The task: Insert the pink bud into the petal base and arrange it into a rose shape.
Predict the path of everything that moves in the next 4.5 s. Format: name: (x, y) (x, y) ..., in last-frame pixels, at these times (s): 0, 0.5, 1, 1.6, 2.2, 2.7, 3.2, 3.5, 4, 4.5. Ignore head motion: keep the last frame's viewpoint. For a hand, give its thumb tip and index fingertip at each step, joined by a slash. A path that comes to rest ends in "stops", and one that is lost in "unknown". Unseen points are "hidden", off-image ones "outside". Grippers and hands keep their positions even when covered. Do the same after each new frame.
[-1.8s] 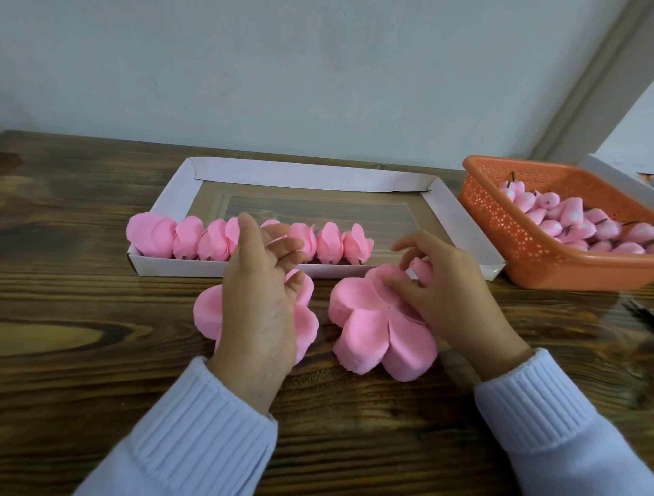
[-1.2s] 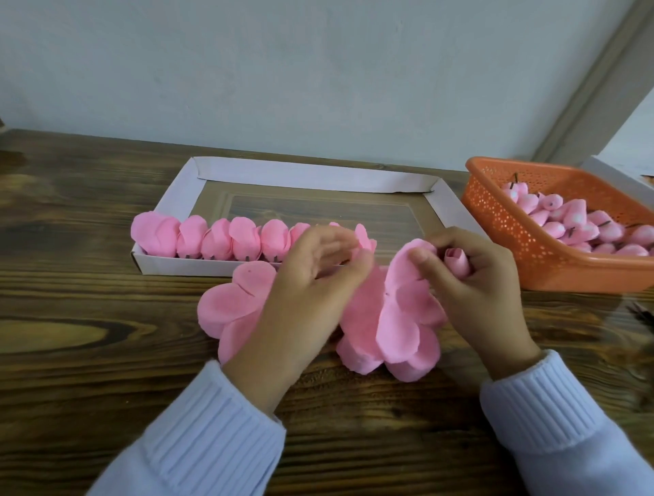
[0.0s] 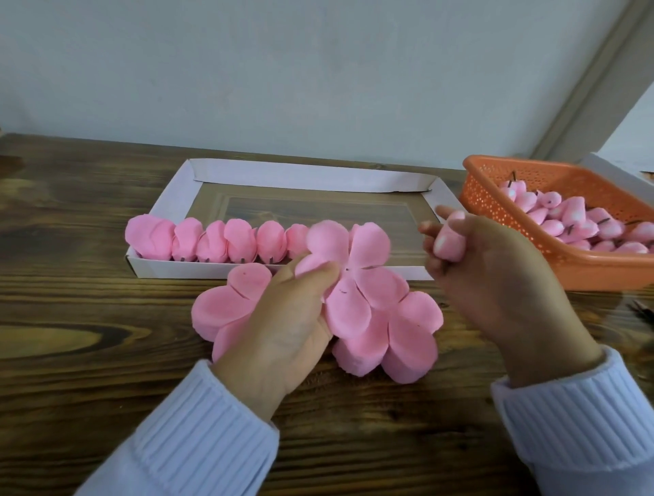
pink rose bud core: (451, 238) (383, 239) (374, 248) (371, 251) (350, 262) (337, 260) (329, 253) (342, 263) (358, 277) (322, 255)
pink five-petal layer: (348, 271) (350, 282) (347, 277) (351, 277) (357, 291) (361, 293) (360, 287) (368, 286) (371, 270) (357, 281)
left hand: (336, 269)/(353, 253) (336, 252)/(369, 246) (321, 251)/(363, 243) (326, 226)/(386, 232) (366, 273)/(374, 261) (362, 267)/(377, 254) (356, 256)/(368, 247) (379, 264)/(383, 250) (391, 283)/(397, 266) (361, 252)/(369, 249)
right hand: (436, 228)/(430, 208) (351, 252)/(368, 229) (345, 265)/(360, 235) (360, 251)/(350, 228) (335, 280)/(360, 219) (355, 268)/(362, 242) (379, 248)/(380, 244) (379, 250)/(383, 241) (372, 254)/(382, 258) (383, 258)/(378, 243)

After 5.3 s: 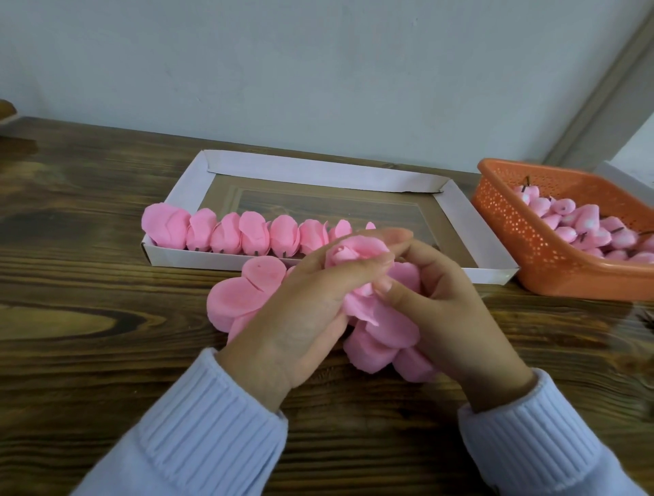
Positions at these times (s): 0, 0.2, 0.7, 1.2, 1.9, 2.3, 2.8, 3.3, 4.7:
pink rose bud core: (345, 256) (341, 255) (317, 245) (349, 267) (324, 258) (310, 253) (332, 258) (366, 265) hidden
pink five-petal layer: (372, 288) (373, 286) (359, 274) (383, 270) (327, 245) (346, 256) (368, 269) (386, 281) (402, 289)
left hand: (387, 262)/(406, 246) (377, 261)/(398, 249) (347, 237)/(375, 257) (388, 255)/(399, 253) (328, 233)/(345, 228) (342, 242)/(357, 230) (373, 237)/(383, 249) (419, 317)/(404, 261) (403, 294)/(445, 282)
right hand: (369, 278)/(362, 268) (365, 282)/(353, 257) (378, 267)/(389, 243) (387, 254)/(401, 252) (368, 274)/(370, 287) (370, 267)/(370, 277) (391, 259)/(392, 267) (406, 257)/(414, 246) (416, 295)/(423, 294)

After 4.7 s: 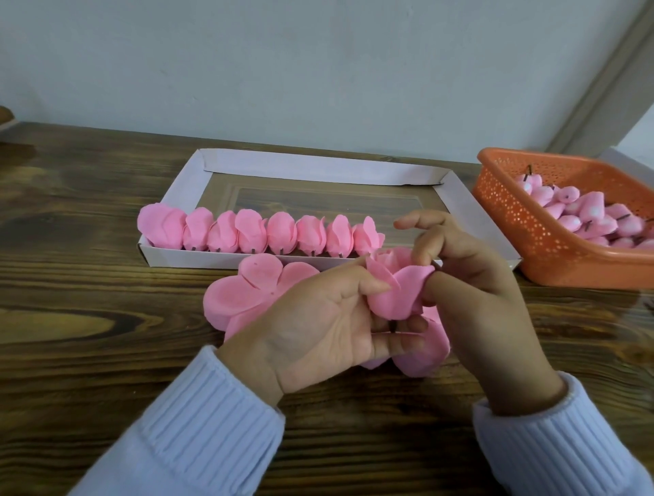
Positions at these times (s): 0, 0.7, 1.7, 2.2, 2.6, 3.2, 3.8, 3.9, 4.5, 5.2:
pink rose bud core: hidden hidden (358, 260) (324, 251) (335, 256) (341, 265) (339, 267) (333, 263) (340, 270) hidden
pink five-petal layer: (396, 284) (390, 276) (375, 263) (337, 249) (348, 255) (350, 268) (345, 269) (339, 265) (350, 271) (258, 233)
left hand: (397, 289)/(439, 275) (430, 282)/(444, 272) (430, 296)/(415, 274) (401, 252)/(379, 236) (416, 265)/(404, 251) (416, 260)/(420, 269) (413, 255)/(422, 277) (408, 249)/(412, 288) (419, 260)/(413, 286) (219, 156)/(256, 215)
right hand: (412, 290)/(417, 288) (414, 283)/(412, 274) (412, 238)/(383, 223) (366, 272)/(362, 300) (366, 270)/(335, 268) (360, 272)/(318, 276) (358, 268)/(324, 279) (362, 269)/(327, 273) (361, 265)/(325, 280) (354, 259)/(334, 254)

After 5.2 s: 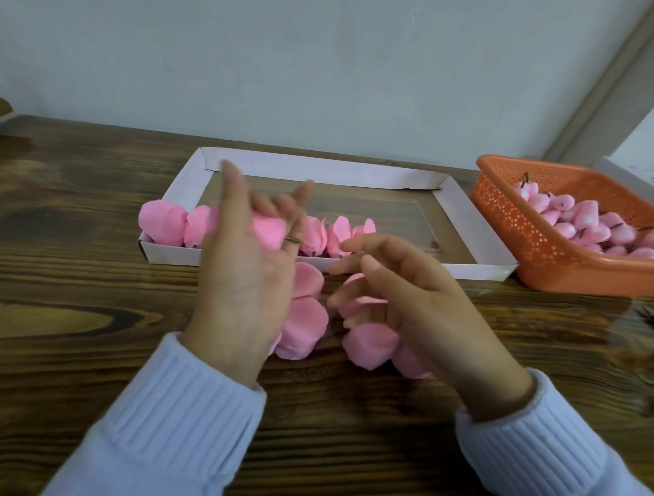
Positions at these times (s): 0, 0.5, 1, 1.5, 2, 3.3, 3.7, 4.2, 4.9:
pink five-petal layer: (264, 231) (230, 242) (233, 244) stops
left hand: (227, 154)/(263, 214) (203, 195)/(215, 214) (200, 193)/(221, 212) (201, 193)/(221, 213) (200, 193)/(222, 215) stops
right hand: (358, 260)/(338, 255) (303, 268)/(310, 262) (312, 263)/(304, 255) (315, 265)/(305, 248) (311, 270)/(292, 255) (313, 276)/(310, 275) (312, 281)/(291, 269) (315, 282)/(300, 262) (303, 278)/(304, 281)

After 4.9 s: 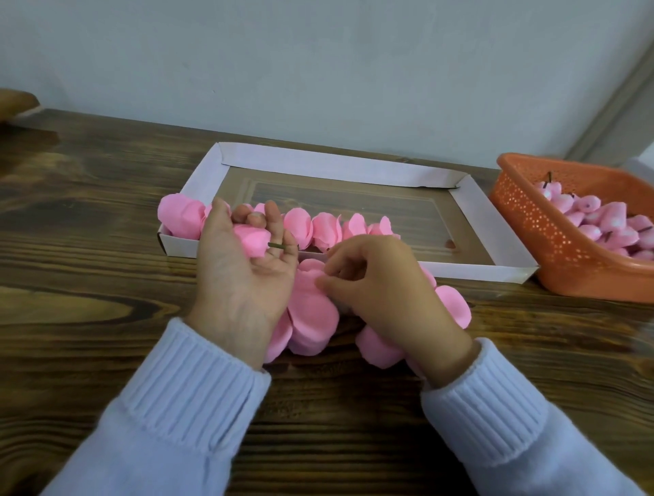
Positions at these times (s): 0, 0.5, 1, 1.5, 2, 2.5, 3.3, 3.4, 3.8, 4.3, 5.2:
pink rose bud core: hidden hidden hidden hidden hidden hidden hidden hidden hidden (309, 221) (284, 208)
pink five-petal layer: (252, 240) (261, 232) (311, 237) (295, 233) (292, 230) (312, 229) (307, 231) (302, 229) (294, 222) (315, 224) (288, 214)
pink five-petal layer: (309, 298) (338, 270) (348, 261) (356, 260) (349, 262) (341, 250) (355, 255) (352, 257) (343, 259) (347, 273) (336, 250)
left hand: (222, 191)/(245, 208) (225, 176)/(254, 213) (275, 165)/(321, 229) (327, 192)/(343, 205) (314, 180)/(341, 210) (272, 170)/(336, 221) (340, 182)/(344, 147) (329, 184)/(359, 168) (323, 184)/(360, 201) (376, 225)/(398, 221) (327, 183)/(342, 214)
right hand: (318, 274)/(319, 277) (353, 237)/(336, 237) (351, 246)/(384, 258) (354, 240)/(380, 258) (360, 241)/(379, 266) (373, 221)/(360, 243) (344, 245)/(326, 228) (344, 254)/(328, 229) (334, 252)/(313, 248) (346, 247)/(314, 259) (350, 249)/(356, 244)

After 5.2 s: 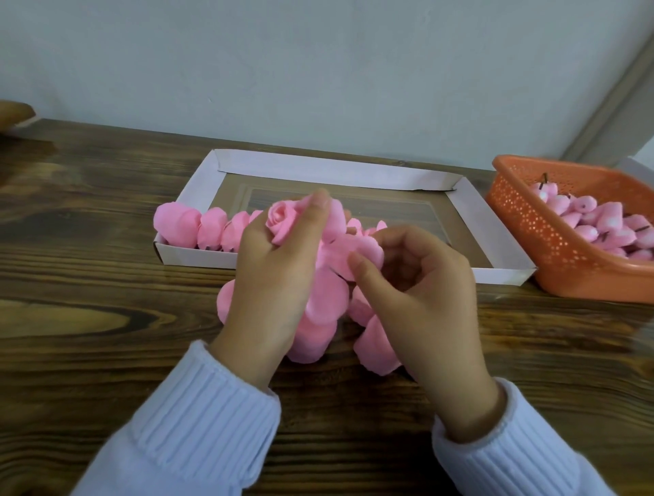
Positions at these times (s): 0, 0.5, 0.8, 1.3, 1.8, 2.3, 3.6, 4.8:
pink rose bud core: (279, 217) (317, 231) (319, 233) (296, 211) (321, 214) (318, 212) hidden hidden
pink five-petal layer: (283, 222) (321, 236) (322, 238) (301, 219) (323, 222) (322, 222) (305, 231) (309, 206)
pink five-petal layer: (332, 258) (350, 268) (353, 267) (336, 250) (343, 233) (341, 234) (350, 260) (345, 229)
left hand: (321, 191)/(338, 221) (370, 216)/(376, 231) (368, 215)/(371, 235) (379, 220)/(363, 226) (378, 220)/(368, 210) (377, 235)/(384, 206) (347, 203)/(354, 230) (361, 237)/(339, 224)
right hand: (346, 256)/(352, 251) (376, 228)/(377, 234) (404, 225)/(373, 231) (343, 257)/(336, 257) (332, 268)/(343, 232) (335, 262)/(332, 242) (362, 249)/(366, 268) (368, 250)/(369, 261)

